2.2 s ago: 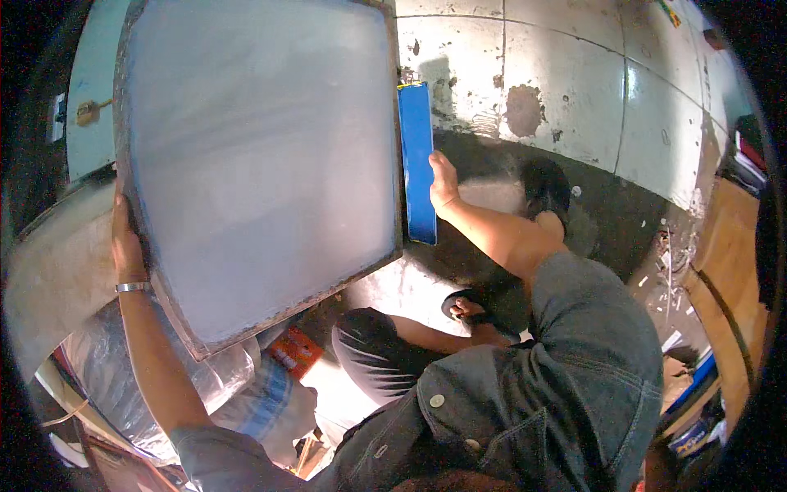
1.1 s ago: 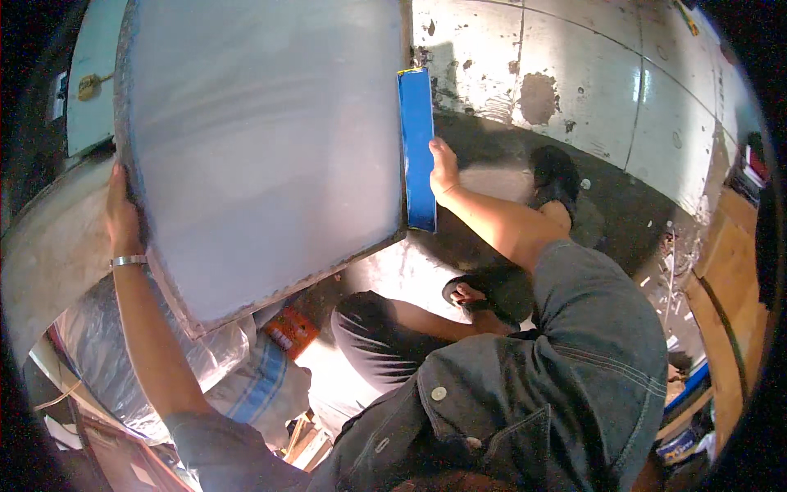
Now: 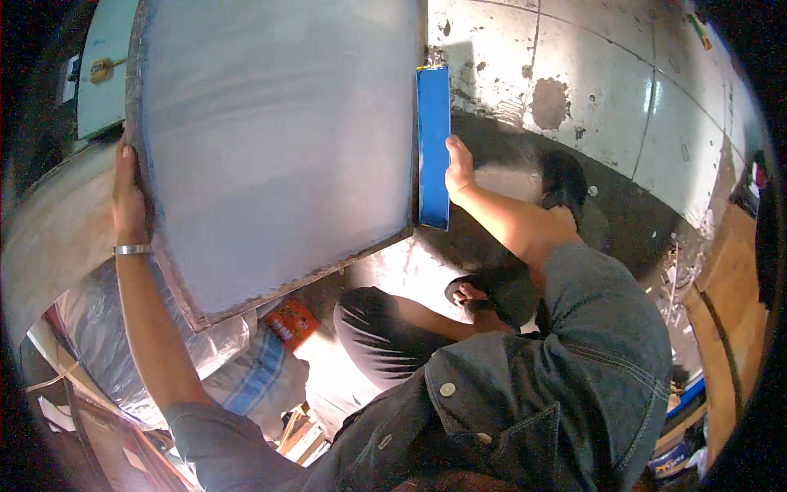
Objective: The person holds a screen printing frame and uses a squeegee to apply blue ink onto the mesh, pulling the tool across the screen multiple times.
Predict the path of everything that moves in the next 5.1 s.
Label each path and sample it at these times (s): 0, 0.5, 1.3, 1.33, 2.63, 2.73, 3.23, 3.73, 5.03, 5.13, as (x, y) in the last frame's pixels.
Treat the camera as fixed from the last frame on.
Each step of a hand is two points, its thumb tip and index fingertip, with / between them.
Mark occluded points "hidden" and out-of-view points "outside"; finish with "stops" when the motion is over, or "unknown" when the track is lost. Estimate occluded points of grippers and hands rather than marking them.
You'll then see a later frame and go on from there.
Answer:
screen printing frame with gray mesh: (279, 133) (283, 118) (284, 96) (274, 102) (188, 66) (198, 39) (256, 29) (269, 110) (225, 121) (218, 123)
blue scoop coater squeegee: (433, 146) (440, 140) (478, 110) (471, 108) (499, 96) (507, 95) (524, 95) (517, 104) (496, 116) (495, 117)
left hand: (125, 143)/(133, 128) (113, 44)/(141, 50) outside outside unknown
right hand: (449, 135)/(440, 139) (459, 129)/(449, 131) (498, 104)/(482, 106) (496, 103)/(481, 106) (524, 90)/(504, 89) (527, 87)/(506, 86) (546, 91)/(520, 88) (540, 95)/(516, 92) (515, 102)/(487, 109) (515, 102)/(489, 109)

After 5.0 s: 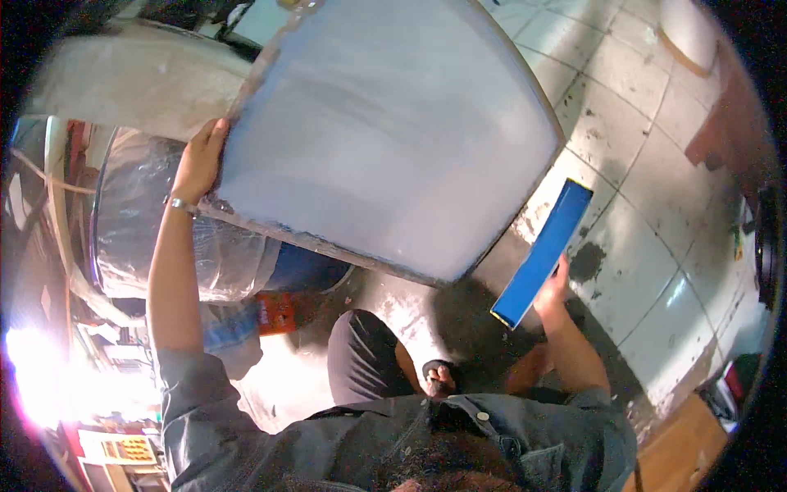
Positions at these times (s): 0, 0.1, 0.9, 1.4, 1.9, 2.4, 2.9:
screen printing frame with gray mesh: (393, 141) (389, 139) (376, 153) (374, 152) (362, 153) stops
left hand: (219, 118)/(220, 119) (224, 117)/(224, 120) (227, 148)/(233, 153) (222, 149)/(231, 156) (156, 47)/(113, 30) (183, 76)/(156, 41) (182, 63)/(149, 30)

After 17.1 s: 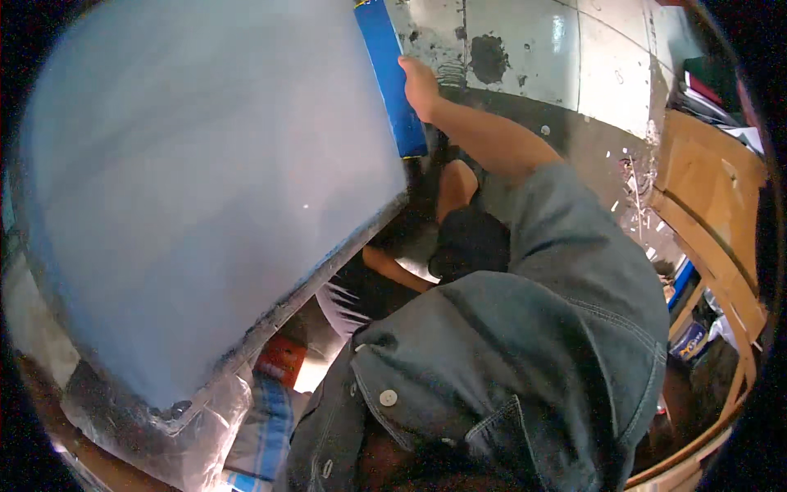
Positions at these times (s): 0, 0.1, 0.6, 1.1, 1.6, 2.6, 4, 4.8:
screen printing frame with gray mesh: hidden hidden (215, 163) (214, 161) (218, 163) (211, 166) (209, 178) (199, 202)
blue scoop coater squeegee: (392, 74) (392, 74) (388, 78) (390, 78) (393, 79) (388, 75) (378, 75) (358, 77)
right hand: (403, 63)/(398, 56) (404, 62)/(399, 60) (397, 61)/(394, 69) (401, 62)/(396, 69) (403, 60)/(397, 69) (397, 56)/(393, 64) (382, 55)/(385, 59) (358, 53)/(359, 65)

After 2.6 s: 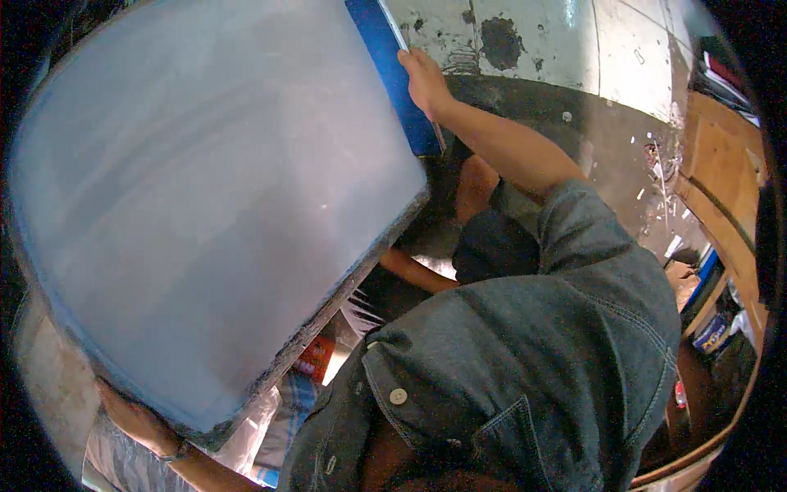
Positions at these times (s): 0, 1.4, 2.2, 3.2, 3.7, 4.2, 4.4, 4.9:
screen printing frame with gray mesh: (221, 181) (222, 191) (212, 222) (150, 274) (140, 328) (133, 324) (132, 320) (129, 332)
blue scoop coater squeegee: (396, 69) (386, 69) (364, 74) (323, 83) (284, 91) (240, 117) (217, 128) (168, 158)
left hand: (111, 388)/(90, 367) (101, 377)/(89, 360) (101, 376)/(96, 355) (91, 361)/(97, 315) (90, 358)/(94, 315) (93, 345)/(95, 301) (94, 338)/(95, 294) (91, 344)/(95, 295)
right hand: (403, 49)/(400, 57) (388, 49)/(392, 52) (361, 50)/(364, 61) (315, 49)/(326, 63) (270, 55)/(285, 70) (216, 72)/(233, 98) (186, 82)/(207, 103) (119, 124)/(148, 117)

